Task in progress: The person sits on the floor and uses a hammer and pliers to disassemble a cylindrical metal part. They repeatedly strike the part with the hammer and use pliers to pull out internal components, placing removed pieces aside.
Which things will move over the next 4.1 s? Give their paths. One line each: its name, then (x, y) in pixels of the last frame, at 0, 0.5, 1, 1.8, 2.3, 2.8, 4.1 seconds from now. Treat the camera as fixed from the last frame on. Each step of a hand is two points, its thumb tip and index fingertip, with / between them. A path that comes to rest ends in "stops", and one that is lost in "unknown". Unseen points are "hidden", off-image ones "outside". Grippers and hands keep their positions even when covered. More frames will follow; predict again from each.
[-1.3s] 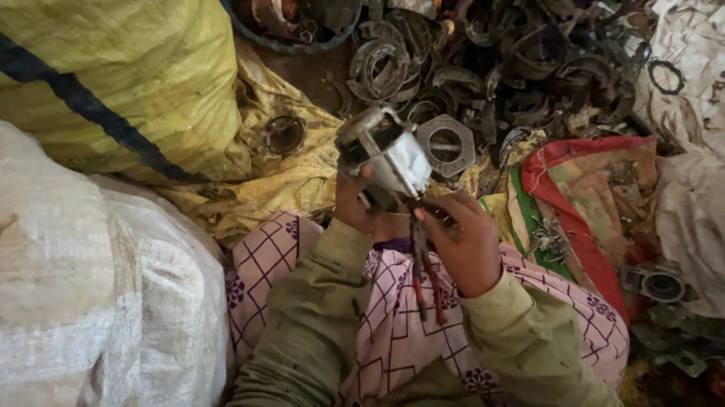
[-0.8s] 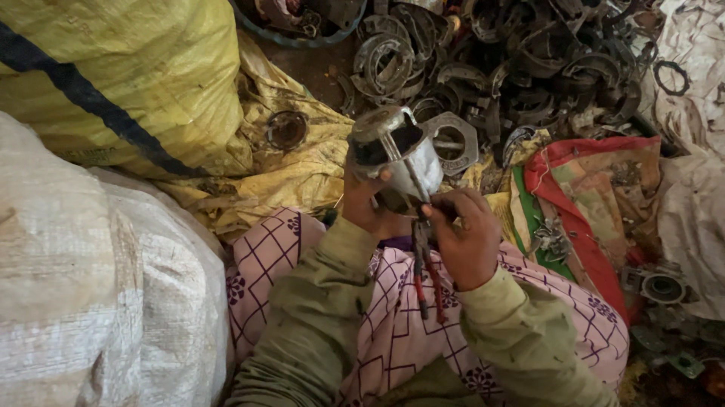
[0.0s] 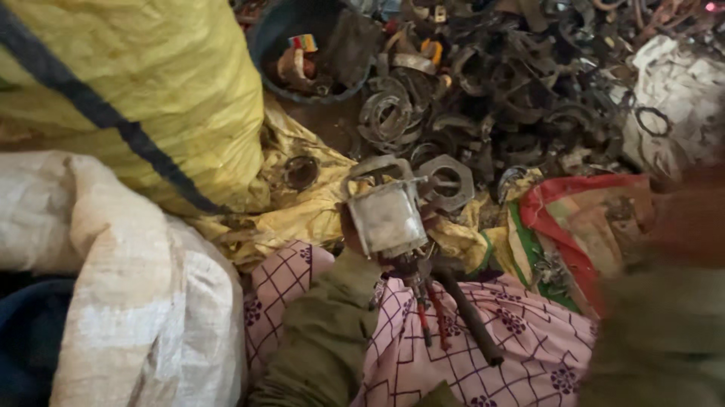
cylindrical metal housing: (384, 210) (420, 227) (464, 268) (483, 278) (430, 199) (390, 182) (408, 185)
hammer with dark handle: (458, 301) (458, 301) (458, 301) (458, 301) (458, 301) (452, 296) (476, 207)
left hand: (393, 218)/(381, 175) (413, 258)/(405, 182) (464, 337)/(451, 194) (513, 353)/(501, 209) (449, 229)/(414, 162) (405, 199)/(371, 146) (426, 208)/(384, 138)
right hand: outside (442, 281)/(433, 237) (460, 316)/(521, 265) (489, 337)/(494, 258) (454, 281)/(462, 278) (444, 329)/(462, 310) (458, 269)/(467, 234)

